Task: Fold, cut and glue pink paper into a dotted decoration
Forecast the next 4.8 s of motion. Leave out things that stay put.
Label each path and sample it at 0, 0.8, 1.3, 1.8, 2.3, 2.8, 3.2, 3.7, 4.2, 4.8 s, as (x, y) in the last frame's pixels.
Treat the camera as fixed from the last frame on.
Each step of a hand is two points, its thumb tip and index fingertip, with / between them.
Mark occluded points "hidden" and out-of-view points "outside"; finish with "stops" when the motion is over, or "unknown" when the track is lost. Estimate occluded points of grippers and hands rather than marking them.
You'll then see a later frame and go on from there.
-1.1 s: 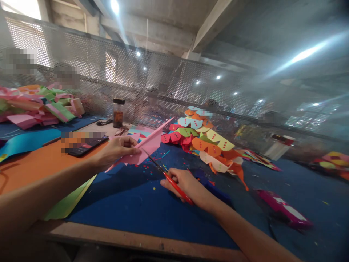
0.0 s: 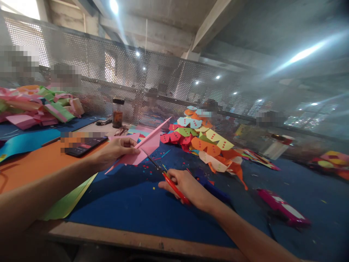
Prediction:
folded pink paper: (142, 147) (140, 144) (132, 138) (137, 144) (139, 157) (145, 179) (146, 187) (146, 187) (145, 190) (145, 191)
red and yellow scissors: (166, 176) (165, 174) (167, 151) (153, 142) (144, 136) stops
left hand: (141, 152)/(136, 149) (139, 149)/(134, 147) (133, 137)/(128, 136) (137, 147)/(133, 145) (140, 160)/(138, 154) (145, 180)/(138, 174) (147, 188)/(140, 181) (147, 187)/(140, 183) (144, 184)/(143, 183) (140, 185)/(144, 190)
right hand: (158, 185)/(169, 186) (160, 183)/(171, 185) (164, 156)/(170, 159) unknown

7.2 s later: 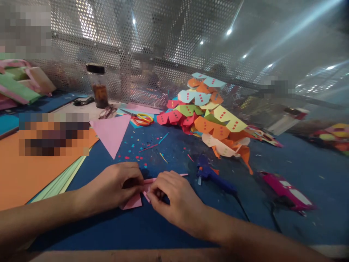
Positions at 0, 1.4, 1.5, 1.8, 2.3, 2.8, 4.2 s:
folded pink paper: (142, 191) (146, 185) stops
left hand: (141, 183)/(140, 189) (143, 179)/(137, 195) (143, 180)/(136, 196) (138, 179)/(139, 191) (139, 180)/(140, 189) (140, 180)/(141, 191) (139, 183)/(142, 186)
right hand: (151, 192)/(155, 198) (151, 191)/(154, 199) (151, 191)/(154, 198) (152, 191)/(154, 195) (151, 193)/(152, 197) (151, 195)/(153, 197) (149, 196)/(144, 196)

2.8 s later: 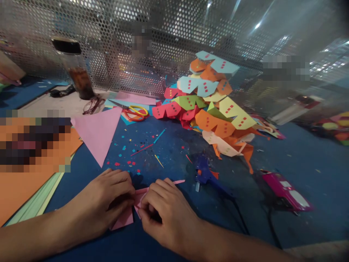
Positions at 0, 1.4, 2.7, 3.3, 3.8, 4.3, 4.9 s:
left hand: (131, 193)/(132, 204) (130, 193)/(133, 198) (127, 190)/(133, 199) (127, 190)/(133, 197) (121, 194)/(134, 198) (120, 194)/(134, 197) (129, 192)/(132, 201)
right hand: (144, 208)/(145, 212) (141, 211)/(135, 211) (150, 217)/(145, 222) (145, 213)/(133, 207) (146, 223)/(142, 222) (149, 222)/(141, 221) (154, 191)/(150, 189)

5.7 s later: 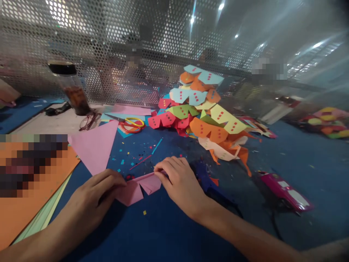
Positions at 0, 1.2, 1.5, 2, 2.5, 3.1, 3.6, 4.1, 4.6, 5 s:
left hand: (119, 187)/(125, 188) (135, 206)/(132, 189) (128, 195)/(132, 191) (128, 194)/(130, 194) (127, 199)/(136, 191) (128, 198)/(137, 193) (128, 200)/(138, 192) (126, 204)/(140, 193) (128, 203)/(138, 195) (128, 204)/(137, 197)
right hand: (157, 172)/(157, 176) (147, 194)/(146, 195) (148, 193)/(148, 196) (148, 193)/(142, 192) (148, 193)/(140, 187) stops

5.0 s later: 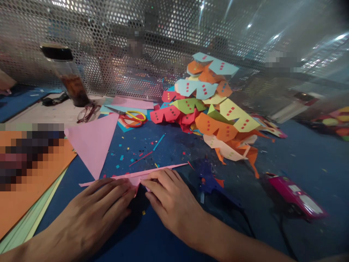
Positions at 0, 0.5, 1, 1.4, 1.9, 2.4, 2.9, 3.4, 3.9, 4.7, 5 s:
right hand: (149, 191)/(140, 185) (148, 192)/(140, 184) (147, 192)/(140, 186) (147, 191)/(141, 184) (147, 192)/(140, 184) (147, 192)/(140, 185) (146, 192)/(140, 184) (146, 193)/(140, 186) (145, 194)/(139, 187) (144, 197)/(139, 189) (144, 197)/(139, 187)

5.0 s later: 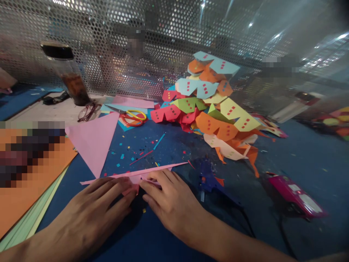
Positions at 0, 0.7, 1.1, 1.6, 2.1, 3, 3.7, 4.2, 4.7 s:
right hand: (144, 196)/(139, 185) (142, 202)/(138, 189) (143, 208)/(137, 193) (142, 211)/(138, 196) (146, 191)/(139, 184) (143, 207)/(138, 197) (144, 199)/(137, 190) (143, 197)/(139, 185) (145, 196)/(140, 184)

